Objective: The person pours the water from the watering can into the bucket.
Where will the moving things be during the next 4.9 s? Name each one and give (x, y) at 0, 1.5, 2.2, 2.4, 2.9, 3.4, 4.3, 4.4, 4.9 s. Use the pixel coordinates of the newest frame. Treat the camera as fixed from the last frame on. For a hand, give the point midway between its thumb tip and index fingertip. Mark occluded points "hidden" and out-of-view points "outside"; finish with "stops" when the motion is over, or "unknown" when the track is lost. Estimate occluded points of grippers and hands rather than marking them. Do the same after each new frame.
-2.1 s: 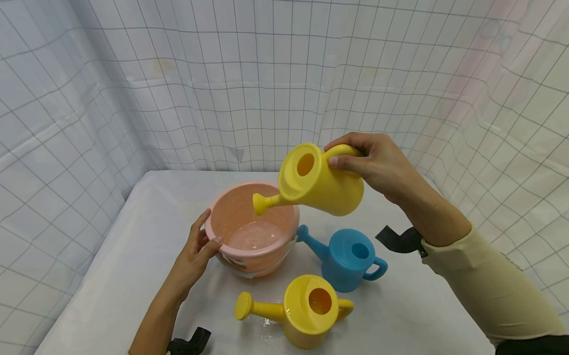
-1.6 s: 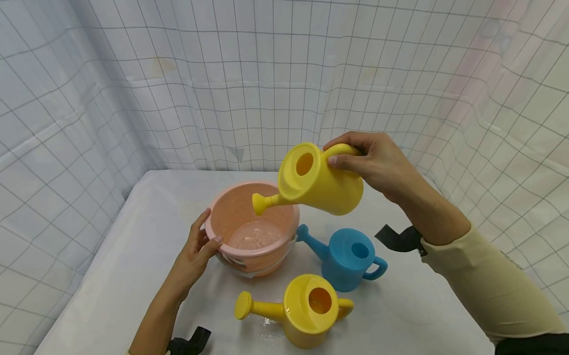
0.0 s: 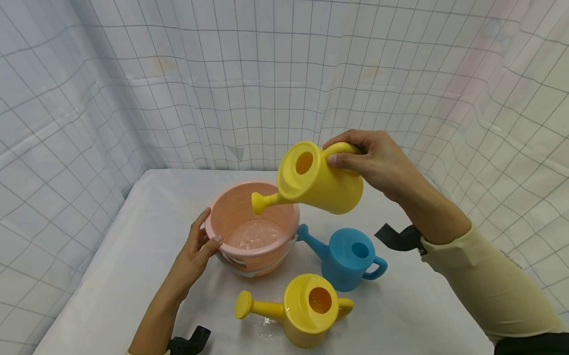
right hand: (317, 154) (316, 153) (316, 153) (315, 153) (312, 157) (309, 161) (305, 165) stops

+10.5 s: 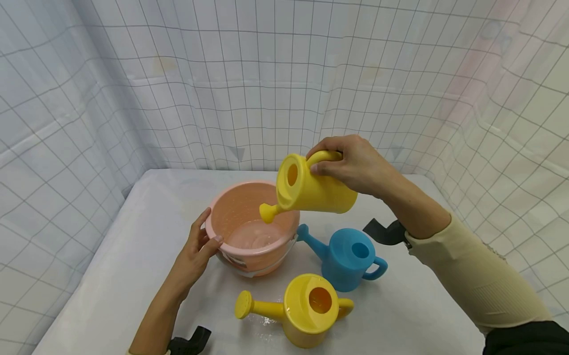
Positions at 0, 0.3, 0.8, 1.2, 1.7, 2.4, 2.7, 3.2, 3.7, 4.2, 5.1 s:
yellow watering can: (316, 186) (316, 186) (315, 185) (316, 186) (316, 186) (321, 182) (327, 181) (335, 181) (342, 184) (347, 184) (353, 187)
right hand: (300, 165) (300, 165) (300, 165) (301, 165) (301, 165) (312, 160) (321, 159) (335, 160) (348, 164) (358, 168) (367, 176)

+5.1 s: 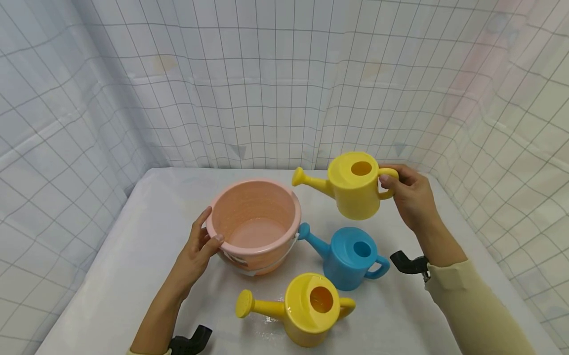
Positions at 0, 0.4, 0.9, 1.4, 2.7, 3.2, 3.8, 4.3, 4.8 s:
yellow watering can: (355, 185) (355, 192) (355, 198) (352, 204) (349, 210) stops
right hand: (370, 174) (369, 182) (368, 189) (365, 198) (361, 209) (360, 212) stops

